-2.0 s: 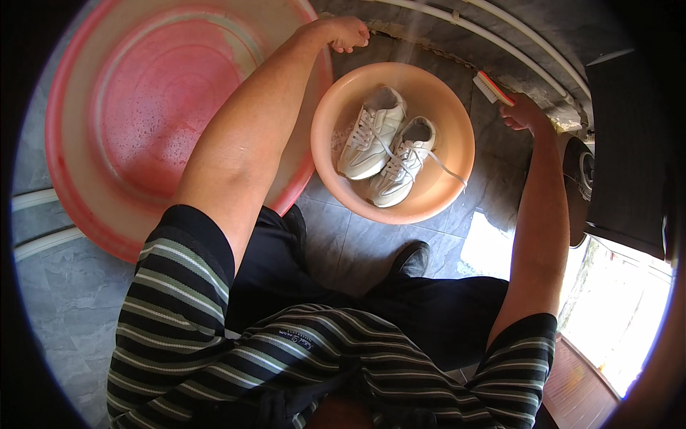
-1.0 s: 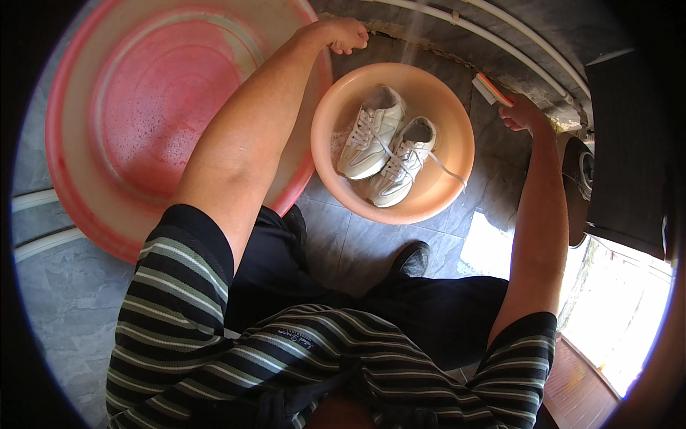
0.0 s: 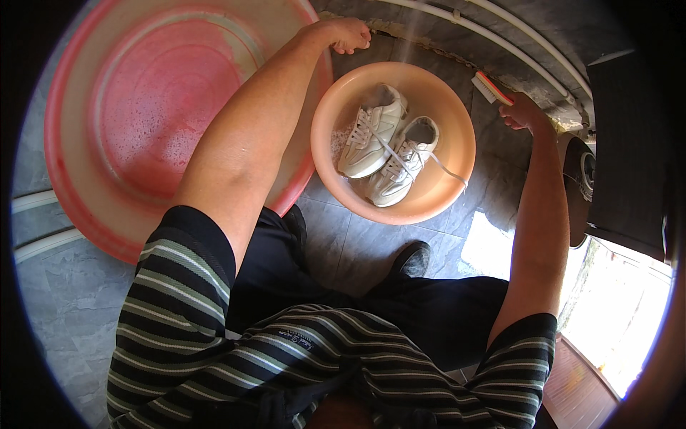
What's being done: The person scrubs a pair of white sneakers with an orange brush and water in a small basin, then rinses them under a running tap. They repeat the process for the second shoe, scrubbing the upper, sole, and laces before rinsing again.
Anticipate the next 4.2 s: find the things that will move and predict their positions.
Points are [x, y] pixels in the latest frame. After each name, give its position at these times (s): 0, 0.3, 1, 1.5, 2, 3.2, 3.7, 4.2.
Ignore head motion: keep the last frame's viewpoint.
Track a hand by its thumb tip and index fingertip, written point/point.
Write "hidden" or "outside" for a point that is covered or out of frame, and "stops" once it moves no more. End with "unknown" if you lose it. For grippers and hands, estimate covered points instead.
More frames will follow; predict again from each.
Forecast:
orange scrub brush: [492, 89] [487, 91] [407, 118] [418, 110] [406, 118] [402, 158] [421, 139] [423, 133]
white sneaker: [372, 131] [372, 131] [379, 150] [372, 140] [364, 170] [372, 130] stops
white sneaker: [404, 161] [404, 161] [397, 178] [405, 170] [396, 175] [411, 145] [412, 159] [410, 163]
left hand: [368, 46]/[365, 40] [365, 63]/[366, 62] [383, 132]/[374, 131] [376, 110]/[368, 115] [395, 133]/[384, 122] [402, 200]/[399, 164] [401, 200]/[395, 172] [396, 200]/[393, 169]
right hand: [499, 110]/[499, 104] [495, 110]/[496, 104] [420, 130]/[421, 123] [428, 126]/[433, 119] [409, 133]/[419, 124] [421, 177]/[406, 147] [430, 155]/[427, 129] [432, 151]/[420, 125]

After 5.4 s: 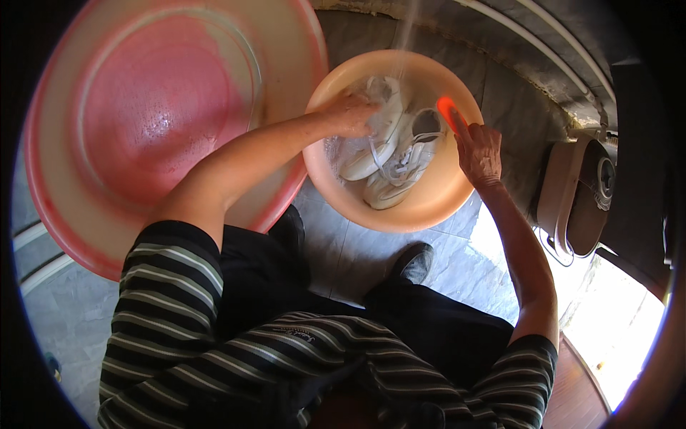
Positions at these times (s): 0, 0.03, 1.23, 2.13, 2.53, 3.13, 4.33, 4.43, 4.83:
orange scrub brush: [450, 116] [449, 117] [464, 102] [461, 101] stops
white sneaker: [372, 131] [373, 132] [361, 153] stops
left hand: [368, 133]/[379, 109] [366, 132]/[377, 111] [329, 98]/[322, 93] [324, 104]/[319, 107] stops
right hand: [460, 137]/[453, 110] [459, 138]/[452, 110] [469, 123]/[472, 94] stops

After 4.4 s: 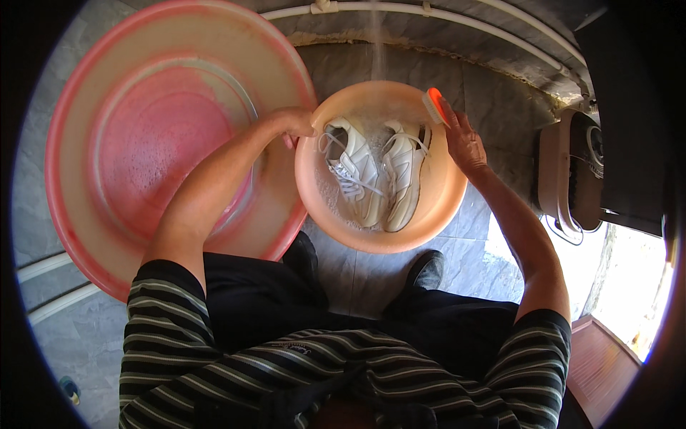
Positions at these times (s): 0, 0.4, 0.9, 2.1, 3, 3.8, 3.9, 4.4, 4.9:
left hand: [314, 134]/[310, 135] [313, 134]/[309, 135] [313, 134]/[309, 136] [315, 136]/[312, 137] [316, 135]/[317, 134] [316, 137]/[315, 136] [314, 136]/[316, 135] [316, 135]/[317, 136] [305, 83]/[293, 88]

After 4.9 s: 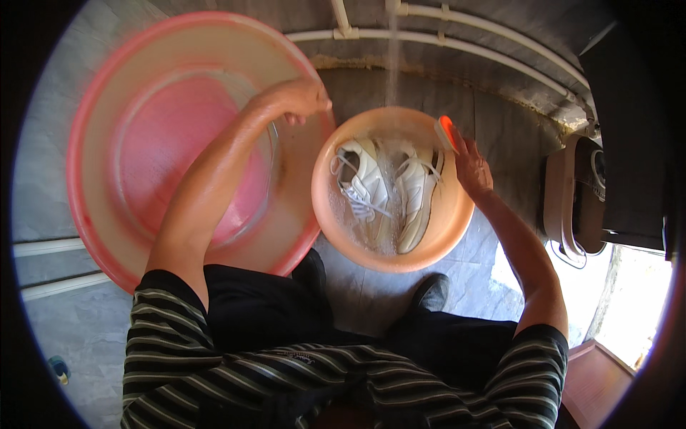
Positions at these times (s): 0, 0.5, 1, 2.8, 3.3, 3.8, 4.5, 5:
orange scrub brush: [448, 134] [445, 136] [448, 136] [450, 135] [448, 135] [445, 129] [418, 185] [437, 163]
white sneaker: [417, 198] [417, 198] [417, 198] [417, 198] [417, 198] [417, 198] [405, 219] [414, 206]
left hand: [326, 105]/[314, 109] outside outside unknown
right hand: [459, 156]/[456, 129] [459, 157]/[453, 129] [460, 157]/[455, 129] [459, 155]/[455, 127] [459, 155]/[456, 127] [454, 150]/[449, 124] [424, 200]/[418, 175] [438, 177]/[435, 160]

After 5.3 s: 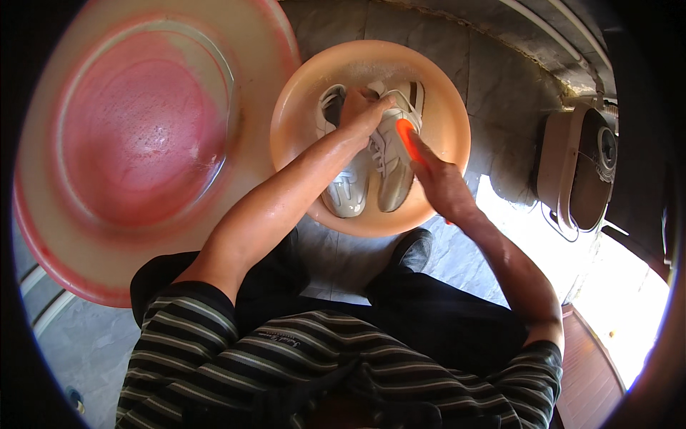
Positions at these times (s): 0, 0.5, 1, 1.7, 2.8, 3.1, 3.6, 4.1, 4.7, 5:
orange scrub brush: [411, 143] [412, 85] [394, 69] [414, 68] [374, 115] [403, 106] [418, 82] [386, 108] [377, 119] [364, 138]
white sneaker: [394, 148] [391, 142] [398, 148] [387, 142] [358, 124] [344, 134] [361, 125] [372, 129] [373, 124] [378, 121]
left hand: [391, 102]/[384, 99] [393, 118]/[393, 113] [403, 125]/[391, 125] [400, 155]/[377, 141] [371, 132]/[370, 144] [370, 141]/[369, 144] [382, 128]/[387, 125] [359, 119]/[368, 113] [342, 120]/[363, 114] [331, 114]/[365, 109]
right hand: [417, 158]/[418, 127] [414, 104]/[414, 78] [402, 90]/[391, 66] [420, 92]/[415, 62] [384, 140]/[387, 107] [398, 132]/[403, 103] [416, 107]/[422, 79] [392, 137]/[396, 104] [389, 147]/[382, 112] [382, 165]/[369, 129]

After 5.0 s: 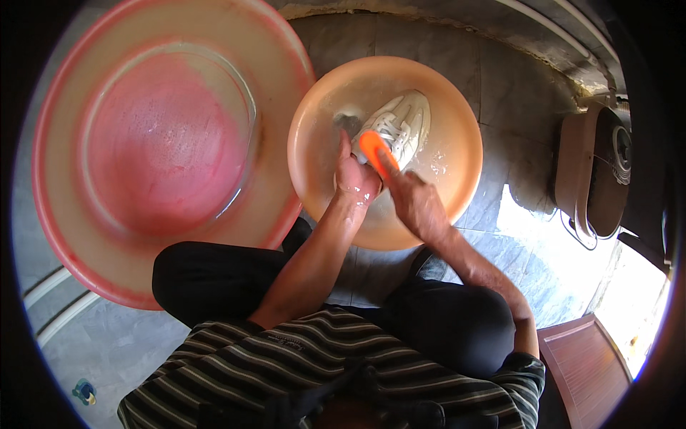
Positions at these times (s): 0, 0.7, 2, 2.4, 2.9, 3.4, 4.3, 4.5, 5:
orange scrub brush: [378, 153] [423, 142] [412, 144] [410, 159] [403, 124] [395, 97] [438, 139] [428, 134] [389, 135]
white sneaker: [391, 136] [377, 147] [372, 141] [372, 142] [370, 144] [370, 145] [376, 140] stops
left hand: [346, 131]/[379, 124] [378, 143]/[377, 133] [364, 140]/[369, 130] [358, 140]/[366, 134] [363, 144]/[368, 137] [367, 143]/[370, 134] [372, 143]/[371, 130] [375, 141]/[378, 127] [377, 147]/[378, 129]
right hand: [397, 179]/[383, 145] [423, 168]/[431, 136] [413, 161]/[419, 130] [411, 181]/[415, 147] [410, 162]/[405, 125] [406, 134]/[400, 96] [430, 160]/[437, 138] [421, 150]/[425, 133] [399, 163]/[395, 128]

